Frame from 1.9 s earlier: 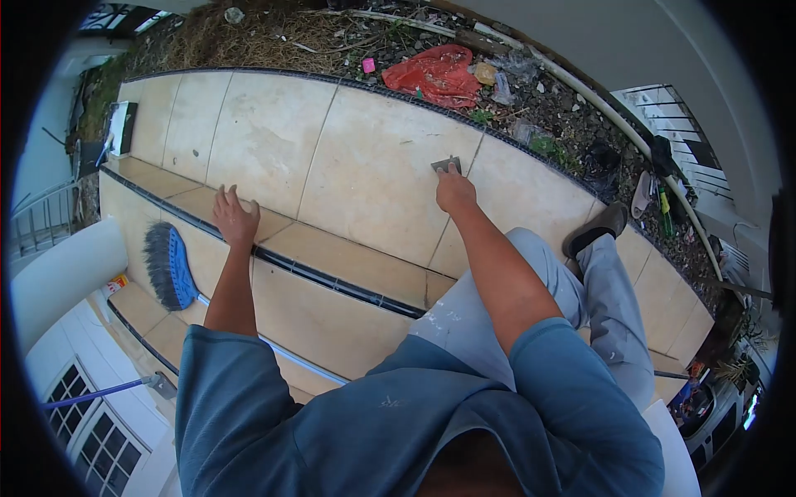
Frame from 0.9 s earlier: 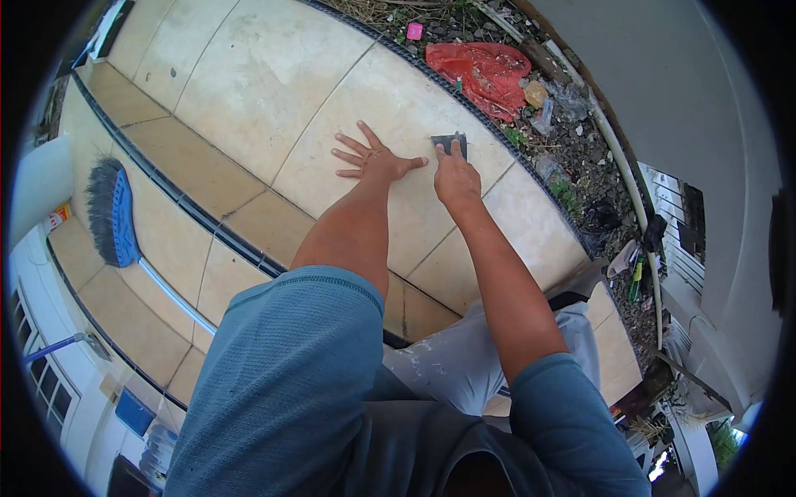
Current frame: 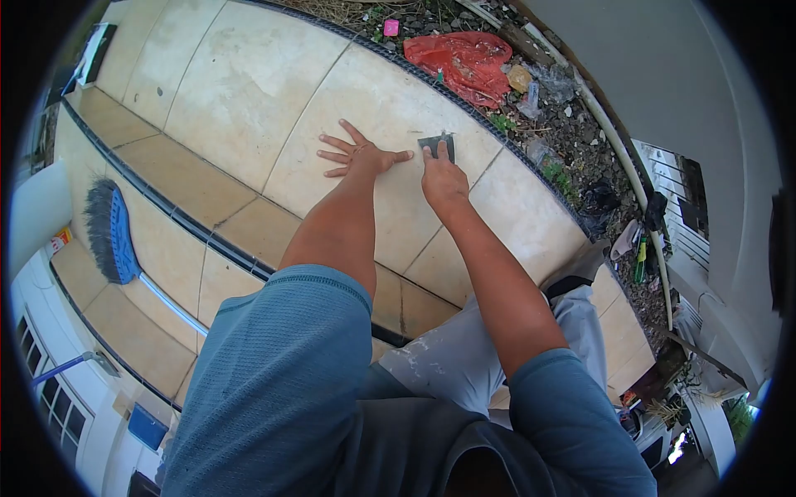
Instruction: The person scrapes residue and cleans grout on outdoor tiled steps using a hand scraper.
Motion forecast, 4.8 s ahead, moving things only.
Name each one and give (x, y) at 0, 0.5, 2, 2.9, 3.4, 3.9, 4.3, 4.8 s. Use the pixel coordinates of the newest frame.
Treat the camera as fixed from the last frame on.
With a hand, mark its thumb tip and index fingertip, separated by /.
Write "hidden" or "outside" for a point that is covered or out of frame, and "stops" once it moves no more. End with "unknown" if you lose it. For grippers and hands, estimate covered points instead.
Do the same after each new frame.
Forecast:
metal hand scraper with white handle: (437, 149) (436, 142) (432, 144) (423, 123) (442, 217) (432, 205) (288, 173) (278, 14)
right hand: (431, 166)/(429, 147) (433, 161)/(432, 145) (433, 167)/(425, 146) (422, 146)/(416, 122) (447, 242)/(439, 215) (433, 234)/(431, 203) (314, 194)/(297, 173) (295, 21)/(286, 10)

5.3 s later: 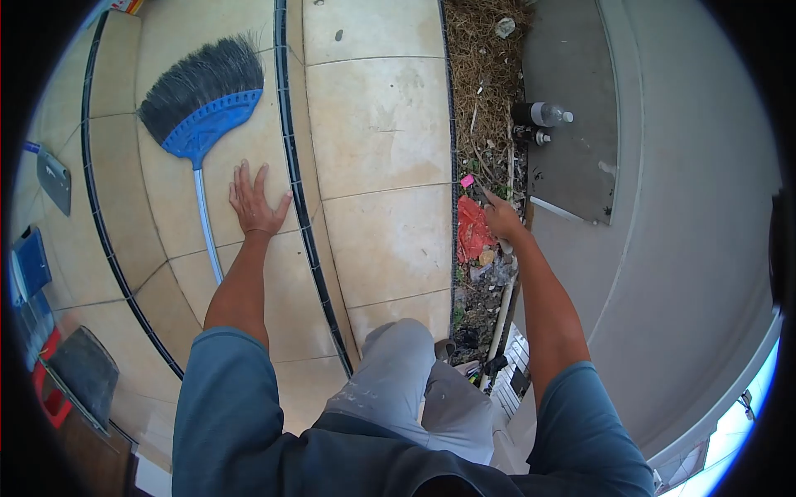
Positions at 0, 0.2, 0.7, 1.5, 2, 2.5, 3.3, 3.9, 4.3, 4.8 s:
metal hand scraper with white handle: (488, 195) (451, 151) (407, 141) (391, 93) (387, 101) (387, 95) (387, 97) (387, 106) (351, 51) (353, 55)
left hand: (287, 192)/(265, 164) (286, 193)/(264, 164) (288, 194)/(267, 166) (287, 168)/(263, 153) (309, 33)/(289, 25) (264, 31)/(250, 33) (258, 26)/(255, 32) (264, 24)/(258, 32) (272, 21)/(268, 29) (276, 21)/(272, 30)
right hand: (489, 206)/(486, 192) (460, 174)/(455, 159) (414, 156)/(404, 144) (396, 107)/(389, 98) (399, 113)/(391, 98) (402, 112)/(392, 95) (403, 116)/(392, 97) (401, 122)/(390, 103) (359, 55)/(359, 54) (357, 59)/(356, 54)

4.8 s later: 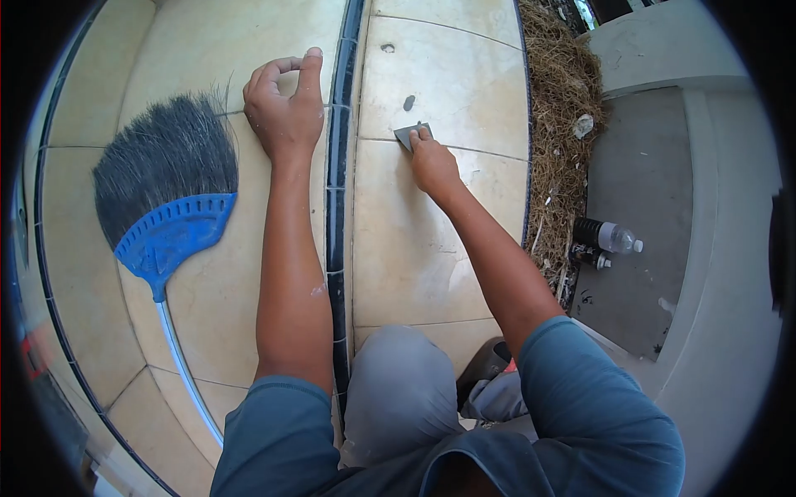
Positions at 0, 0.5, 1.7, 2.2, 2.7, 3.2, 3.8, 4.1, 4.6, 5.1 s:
metal hand scraper with white handle: (413, 135) (411, 107) (395, 77) (399, 69) (418, 98) (492, 184) (488, 134) (483, 116) (437, 120) (394, 48)
left hand: (314, 54)/(302, 71) (320, 53)/(302, 65) (319, 51)/(303, 63) (318, 52)/(304, 68) (327, 54)/(309, 65) (331, 55)/(309, 68) (359, 70)/(333, 31) (359, 66)/(328, 29) (366, 9)/outside (368, 13)/outside
right hand: (420, 144)/(417, 134) (420, 116)/(418, 113) (400, 76)/(399, 74) (408, 76)/(403, 67) (431, 119)/(446, 92) (489, 216)/(498, 184) (490, 169)/(486, 138) (493, 150)/(482, 123) (460, 146)/(441, 130) (399, 60)/(399, 65)

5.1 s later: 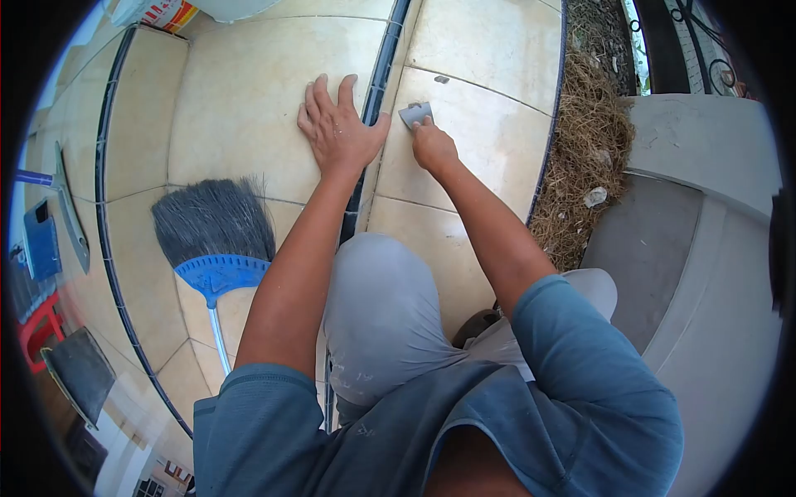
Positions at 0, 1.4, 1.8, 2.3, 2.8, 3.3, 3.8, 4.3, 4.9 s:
metal hand scraper with white handle: (417, 116) (417, 101) (436, 132) (435, 104) (427, 114) (426, 112) (427, 111) (429, 101) (434, 104)
right hand: (418, 132)/(419, 132) (423, 117)/(422, 120) (444, 152)/(438, 141) (438, 119)/(436, 104) (430, 132)/(425, 117) (419, 115)/(424, 114) (422, 119)/(429, 121) (426, 112)/(429, 110) (428, 123)/(429, 115)

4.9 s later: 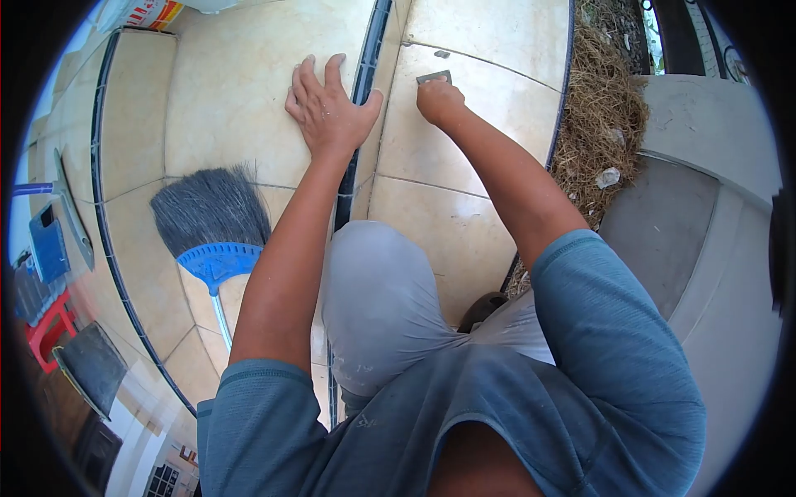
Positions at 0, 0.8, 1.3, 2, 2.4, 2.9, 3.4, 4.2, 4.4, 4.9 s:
metal hand scraper with white handle: (434, 80) (425, 100) (430, 89) (457, 137) (477, 197) (509, 194) (512, 169) (411, 156) (428, 160) (487, 236)
right hand: (428, 99)/(429, 91) (421, 114)/(423, 109) (428, 104)/(427, 96) (457, 157)/(455, 139) (478, 223)/(475, 200) (508, 220)/(508, 196) (514, 190)/(511, 168) (421, 177)/(410, 163) (447, 175)/(427, 170) (502, 256)/(487, 243)

